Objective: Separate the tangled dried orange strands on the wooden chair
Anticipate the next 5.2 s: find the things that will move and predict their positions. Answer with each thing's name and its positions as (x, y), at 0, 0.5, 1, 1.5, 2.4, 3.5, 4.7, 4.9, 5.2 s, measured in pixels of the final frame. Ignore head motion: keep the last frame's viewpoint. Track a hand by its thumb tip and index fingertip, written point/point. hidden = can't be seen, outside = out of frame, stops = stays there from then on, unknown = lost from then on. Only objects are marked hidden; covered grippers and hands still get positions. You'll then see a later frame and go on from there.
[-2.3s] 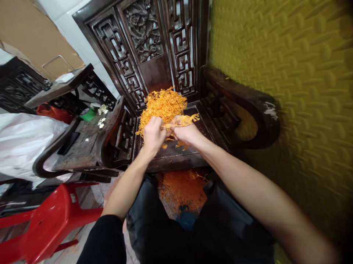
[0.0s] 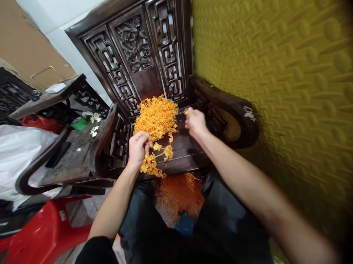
branching orange strand: (155, 158) (158, 154) (157, 154) (158, 155) (159, 157) (158, 148) (165, 138) (163, 142) (165, 143)
left hand: (150, 134)/(152, 142) (151, 132)/(152, 137) (147, 133)/(145, 142) (150, 129)/(152, 136) (145, 127)/(145, 136) (153, 141)/(142, 137) (157, 140)/(153, 143) (154, 142)/(152, 142) (159, 144)/(157, 144)
right hand: (189, 108)/(187, 116) (160, 130)/(160, 120) (176, 123)/(177, 126) (168, 129)/(166, 128) (188, 111)/(188, 114) (166, 132)/(162, 126) (174, 115)/(178, 122) (180, 111)/(182, 121) (163, 132)/(165, 137)

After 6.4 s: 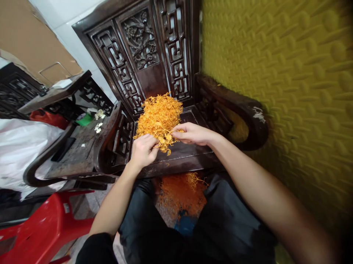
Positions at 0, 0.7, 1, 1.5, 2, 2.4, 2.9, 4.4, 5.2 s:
branching orange strand: (165, 140) (166, 150) (162, 156) (158, 149) (162, 159) (161, 147) (155, 151) (172, 149) (164, 155)
handful of small orange sprigs: hidden hidden hidden hidden hidden hidden (208, 116) (177, 130) (206, 107)
left hand: (158, 144)/(157, 148) (163, 149)/(160, 153) (158, 157)/(154, 159) (152, 150)/(149, 153) (160, 157)/(156, 163) (158, 147)/(157, 151) (150, 148)/(150, 152) (168, 139)/(167, 138) (166, 137)/(164, 143)
right hand: (171, 133)/(176, 137) (171, 119)/(173, 122) (174, 121)/(178, 124) (172, 131)/(171, 131) (174, 111)/(181, 120) (165, 136)/(167, 138) (195, 118)/(198, 120) (168, 134)/(167, 132) (187, 113)/(190, 114)

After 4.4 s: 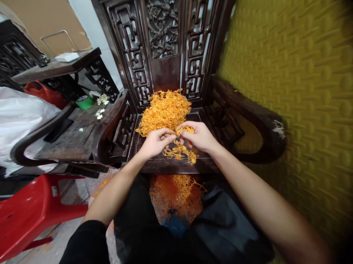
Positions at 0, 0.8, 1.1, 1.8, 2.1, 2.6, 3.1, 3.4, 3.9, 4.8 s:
branching orange strand: (179, 149) (171, 154) (174, 144) (169, 148) (169, 143) (167, 137) (168, 136) (169, 145) (177, 167) (176, 126)
handful of small orange sprigs: (188, 130) (224, 110) (190, 135) (212, 113) (198, 128) (183, 141) (183, 136) (184, 140) (192, 147) (191, 135)
left hand: (177, 137)/(175, 136) (177, 135)/(173, 142) (177, 130)/(172, 137) (164, 123)/(161, 129) (158, 118)/(157, 123) (151, 114)/(153, 118) (164, 122)/(164, 120) (170, 129)/(173, 120) (177, 159)/(175, 155) (168, 122)/(172, 124)
right hand: (178, 132)/(176, 130) (202, 113)/(204, 114) (181, 124)/(181, 130) (197, 110)/(198, 115) (187, 129)/(184, 127) (169, 145)/(172, 148) (170, 138)/(173, 143) (172, 146)/(170, 144) (185, 155)/(186, 156) (176, 141)/(173, 144)

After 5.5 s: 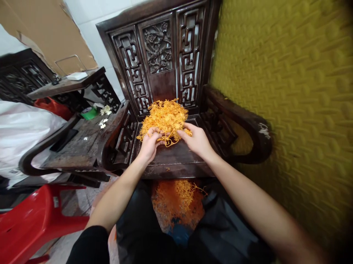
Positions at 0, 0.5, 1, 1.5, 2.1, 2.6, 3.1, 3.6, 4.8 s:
branching orange strand: (169, 133) (167, 133) (166, 149) (168, 150) (171, 151) (173, 152) (171, 154) (170, 152) (144, 156)
handful of small orange sprigs: (188, 132) (203, 126) (226, 117) (195, 128) (195, 134) (196, 138) (196, 135) (196, 131) (197, 131)
left hand: (163, 135)/(159, 132) (167, 132)/(162, 134) (162, 135)/(157, 136) (163, 135)/(157, 137) (166, 136)/(160, 137) (170, 135)/(164, 137) (171, 136)/(165, 137) (164, 135)/(159, 135) (145, 130)/(140, 134)
right hand: (178, 131)/(178, 125) (192, 122)/(191, 114) (212, 109)/(209, 114) (186, 125)/(188, 129) (191, 120)/(181, 124) (188, 135)/(180, 124) (172, 144)/(172, 141) (190, 126)/(193, 131) (197, 124)/(194, 117)

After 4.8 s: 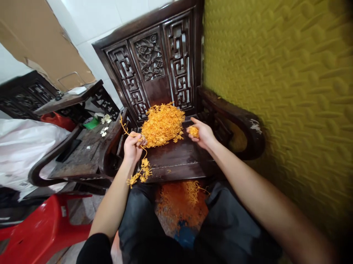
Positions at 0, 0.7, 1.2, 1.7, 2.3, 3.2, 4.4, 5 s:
branching orange strand: (142, 160) (152, 157) (155, 155) (146, 144) (137, 133) hidden (167, 139) (165, 142)
handful of small orange sprigs: (193, 131) (177, 142) (170, 152) (178, 161) (181, 139) (176, 141) (183, 131) (175, 138)
left hand: (142, 135)/(137, 139) (143, 133)/(139, 137) (148, 133)/(144, 136) unknown
right hand: (192, 124)/(189, 118) (170, 133)/(166, 134) (161, 140)/(157, 149) (164, 150)/(160, 157) (168, 143)/(167, 139) (170, 131)/(172, 133) (182, 119)/(182, 124) (167, 138)/(168, 138)

